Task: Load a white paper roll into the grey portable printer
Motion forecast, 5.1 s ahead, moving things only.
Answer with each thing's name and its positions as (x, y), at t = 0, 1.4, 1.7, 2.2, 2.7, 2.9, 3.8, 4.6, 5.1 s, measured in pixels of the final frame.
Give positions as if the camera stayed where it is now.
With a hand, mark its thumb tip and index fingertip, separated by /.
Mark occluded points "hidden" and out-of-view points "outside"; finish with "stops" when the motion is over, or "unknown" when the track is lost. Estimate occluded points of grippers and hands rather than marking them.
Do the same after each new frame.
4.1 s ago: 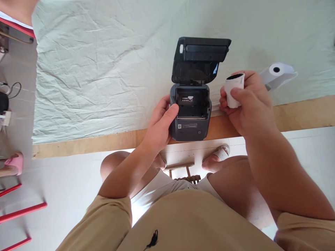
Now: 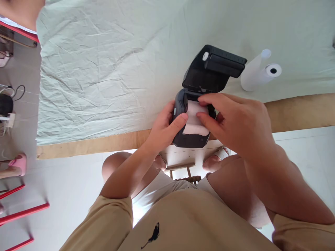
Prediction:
white paper roll with wide black core: (196, 115) (223, 90) stops
white paper roll with narrow core: (264, 75) (264, 75) (264, 75) (265, 76) (255, 79) (256, 78) (222, 102) (192, 115) (197, 129)
left hand: (189, 112)/(188, 105) (185, 106)/(184, 102) (184, 106)/(183, 102) (185, 106)/(183, 101) (184, 106)/(183, 101) (184, 105)/(184, 101) (186, 105)/(184, 103) (190, 116)/(180, 92) (196, 126)/(177, 90)
right hand: (205, 109)/(196, 107) (215, 99)/(217, 81) (225, 97)/(228, 75) (250, 91)/(255, 67) (244, 93)/(249, 66) (245, 93)/(256, 60) (213, 108)/(216, 87) (195, 124)/(195, 127) (179, 115)/(191, 105)

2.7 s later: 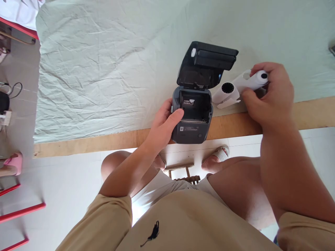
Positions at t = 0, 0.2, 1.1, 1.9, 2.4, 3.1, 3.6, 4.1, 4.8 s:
grey portable printer: (193, 107) (193, 108) (191, 108) (193, 109) (194, 114) (192, 112) (192, 112) (193, 108) (192, 107)
white paper roll with narrow core: (255, 80) (255, 79) (223, 101) (193, 114) (197, 128) (193, 126) (190, 127) (197, 113) (302, 74)
left hand: (185, 105)/(184, 100) (185, 104)/(184, 101) (187, 104)/(185, 102) (191, 115)/(180, 91) (196, 125)/(177, 89) (183, 107)/(182, 91) (173, 93)/(178, 106) (186, 106)/(187, 101) (184, 101)/(187, 100)
right hand: (244, 93)/(249, 67) (245, 93)/(256, 61) (214, 107)/(217, 86) (196, 123)/(195, 126) (180, 114)/(192, 105) (195, 114)/(218, 126) (196, 121)/(213, 115) (217, 99)/(213, 105) (281, 82)/(245, 65)

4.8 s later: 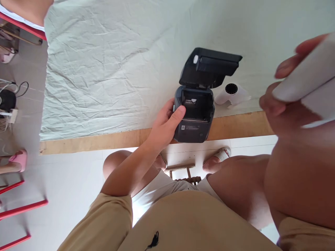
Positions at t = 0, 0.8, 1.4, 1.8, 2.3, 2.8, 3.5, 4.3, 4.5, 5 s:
grey portable printer: (195, 107) (195, 107) (195, 107) (196, 108) (196, 108) (195, 114) (193, 113) (197, 110) (199, 112) (194, 105)
white paper roll with wide black core: (228, 93) (228, 93) (251, 87) (202, 106) (196, 114) (199, 128) (192, 125) (201, 115) (203, 118) (239, 87)
white paper roll with narrow core: (306, 75) (268, 78) stops
left hand: (188, 101)/(189, 100) (191, 101)/(189, 102) (192, 103)/(189, 100) (189, 104)/(191, 102) (196, 121)/(179, 90) (195, 120)/(183, 92) (173, 92)/(184, 102) (191, 108)/(192, 107) (196, 109)/(193, 110) (193, 98)/(188, 104)
right hand: (285, 83)/(249, 66) (242, 92)/(244, 67) (233, 101)/(246, 81) (208, 105)/(197, 105) (218, 112)/(217, 99) unknown

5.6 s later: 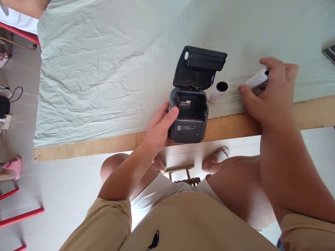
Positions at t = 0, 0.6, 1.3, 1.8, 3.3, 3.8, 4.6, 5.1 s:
grey portable printer: (189, 108) (190, 108) (190, 110) (191, 115) (190, 115) (190, 109) stops
white paper roll with narrow core: (256, 79) (259, 70) (191, 115) (193, 126) (187, 130) (193, 114) (274, 75) (252, 78)
left hand: (186, 103)/(183, 106) (185, 102)/(183, 105) (182, 105)/(183, 103) (194, 124)/(176, 92) (171, 95)/(178, 109) (181, 104)/(183, 102) stops
right hand: (238, 90)/(262, 59) (241, 86)/(271, 39) (199, 117)/(198, 127) (229, 107)/(233, 85) (197, 125)/(213, 121) (218, 98)/(214, 101) (202, 97)/(211, 77) (223, 93)/(228, 70)

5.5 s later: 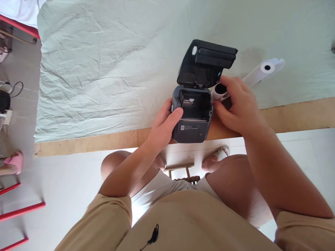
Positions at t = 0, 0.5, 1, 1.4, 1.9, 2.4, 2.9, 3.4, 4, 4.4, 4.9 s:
grey portable printer: (193, 107) (193, 108) (193, 109) (194, 111) (194, 115) (193, 114) (190, 112) (192, 109) (193, 111) (191, 106) (191, 106)
white paper roll with wide black core: (219, 92) (200, 103) (193, 112) (195, 115) (193, 129) (192, 128) (188, 126) (191, 123) (197, 116) (249, 86) (222, 91)
left hand: (182, 100)/(186, 99) (186, 102)/(186, 99) (194, 119)/(186, 102) (198, 128)/(184, 101) (191, 115)/(184, 98) (186, 108)/(186, 94) (166, 91)/(180, 105) (167, 86)/(186, 102) (190, 104)/(190, 110) (180, 96)/(185, 103) (180, 96)/(185, 101)
right hand: (213, 101)/(210, 78) (207, 105)/(199, 102) (199, 123)/(198, 126) (237, 107)/(238, 71) (196, 119)/(198, 90) (194, 117)/(195, 90) (190, 129)/(194, 86) (195, 120)/(205, 86) (199, 114)/(195, 114) (234, 84)/(229, 82) (209, 100)/(221, 77)

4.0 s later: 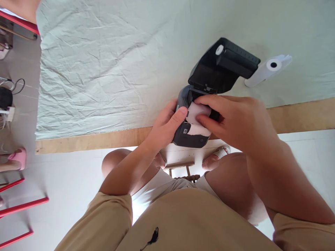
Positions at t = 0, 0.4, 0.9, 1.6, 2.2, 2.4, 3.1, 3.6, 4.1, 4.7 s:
white paper roll with wide black core: (198, 115) (256, 84) (226, 89) stops
white paper roll with narrow core: (264, 71) (264, 71) (264, 71) (254, 79) (303, 62) (270, 76) (199, 107) (195, 114) (196, 126) (193, 127)
left hand: (192, 103)/(192, 108) (182, 94)/(186, 102) (181, 94)/(187, 99) (181, 94)/(187, 99) (180, 94)/(186, 100) (180, 95)/(187, 100) (180, 95)/(188, 102) (202, 121)/(176, 83) (200, 124)/(177, 85) (193, 106)/(187, 94)
right hand: (201, 113)/(196, 113) (239, 82)/(233, 80) (212, 98)/(225, 75) (232, 92)/(248, 72) (312, 58)/(291, 47) (243, 89)/(257, 64) (201, 106)/(198, 117) (223, 100)/(213, 91) (238, 96)/(236, 115) (193, 114)/(222, 126)

